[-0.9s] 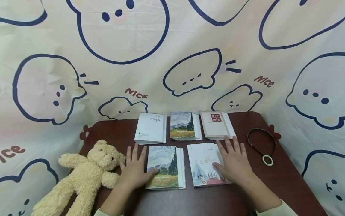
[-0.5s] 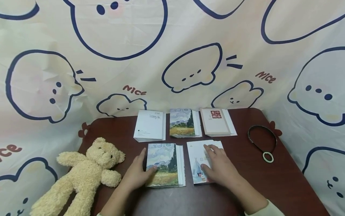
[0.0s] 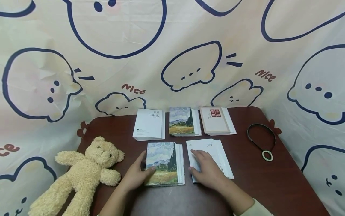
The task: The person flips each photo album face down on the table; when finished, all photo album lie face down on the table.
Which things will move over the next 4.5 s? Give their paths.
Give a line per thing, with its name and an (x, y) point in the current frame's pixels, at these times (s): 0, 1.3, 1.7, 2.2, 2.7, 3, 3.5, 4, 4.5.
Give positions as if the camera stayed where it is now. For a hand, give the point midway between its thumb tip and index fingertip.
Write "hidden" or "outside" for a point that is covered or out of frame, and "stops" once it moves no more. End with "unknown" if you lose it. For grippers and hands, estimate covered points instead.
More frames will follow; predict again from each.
landscape painting photo album with green spine: (164, 164) (163, 163) (162, 163) (159, 162) (157, 161) stops
right hand: (187, 159) (170, 165) (168, 166) (165, 166) (162, 166) (160, 166) (158, 166) (156, 167) (156, 164)

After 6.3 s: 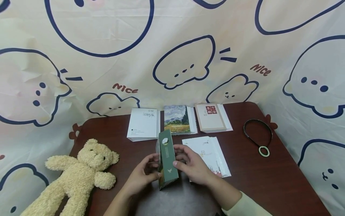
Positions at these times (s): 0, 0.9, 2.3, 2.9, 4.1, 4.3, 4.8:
landscape painting photo album with green spine: (167, 160) (165, 161) (158, 163) (156, 164) stops
left hand: (158, 164) (157, 164) (149, 166) (147, 167) (153, 163) (155, 162) (163, 159)
right hand: (170, 154) (174, 155) (169, 160) (167, 163) (171, 162) (173, 161) (181, 160)

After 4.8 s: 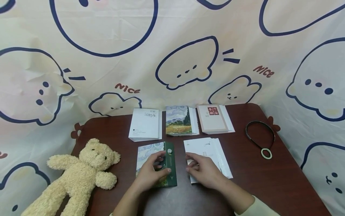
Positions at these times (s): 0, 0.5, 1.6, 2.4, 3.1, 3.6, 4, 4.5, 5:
white and pale blue illustrated photo album: (207, 159) (207, 159) (205, 160) (205, 160) (203, 160) (201, 158) (199, 157) (195, 156) (193, 155)
left hand: (164, 160) (173, 159) (186, 162) (190, 163) (186, 161) (184, 158) (182, 155) (179, 153) (177, 152)
right hand: (182, 161) (192, 159) (214, 158) (215, 160) (211, 161) (208, 160) (205, 159) (200, 160) (196, 159)

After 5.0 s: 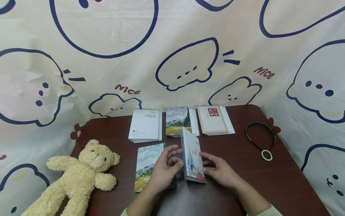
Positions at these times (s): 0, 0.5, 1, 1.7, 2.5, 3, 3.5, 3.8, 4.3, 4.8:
white and pale blue illustrated photo album: (193, 157) (190, 156) (188, 155) (190, 154) (197, 154) (200, 155) (203, 155) (205, 156) (208, 157) (209, 158)
left hand: (177, 154) (176, 154) (177, 153) (179, 154) (188, 159) (192, 163) (194, 167) (193, 169) stops
right hand: (196, 161) (193, 160) (190, 161) (191, 157) (200, 150) (206, 147) (211, 149) (215, 150) (218, 153) (220, 152)

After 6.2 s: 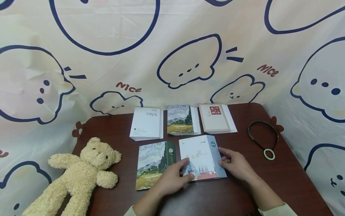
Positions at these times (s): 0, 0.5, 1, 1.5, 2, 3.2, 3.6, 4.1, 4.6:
left hand: (188, 166) (188, 166) (186, 162) (177, 155) (165, 148) (135, 133) (130, 132) stops
right hand: (216, 155) (215, 156) (213, 156) (203, 151) (188, 147) (161, 135) (153, 133) (150, 134) (150, 134)

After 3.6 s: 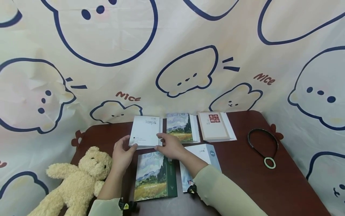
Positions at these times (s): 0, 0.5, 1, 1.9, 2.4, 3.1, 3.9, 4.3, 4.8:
white photo album with black lettering: (146, 131) (145, 132) (145, 132) (143, 131) (140, 131) (136, 129) stops
left hand: (129, 140) (128, 141) (129, 141) (126, 140) (125, 137) (124, 134) (126, 134) (127, 133) (130, 135)
right hand: (152, 141) (149, 142) (149, 142) (148, 142) (145, 144) (140, 144) (136, 142) (137, 138) (138, 132)

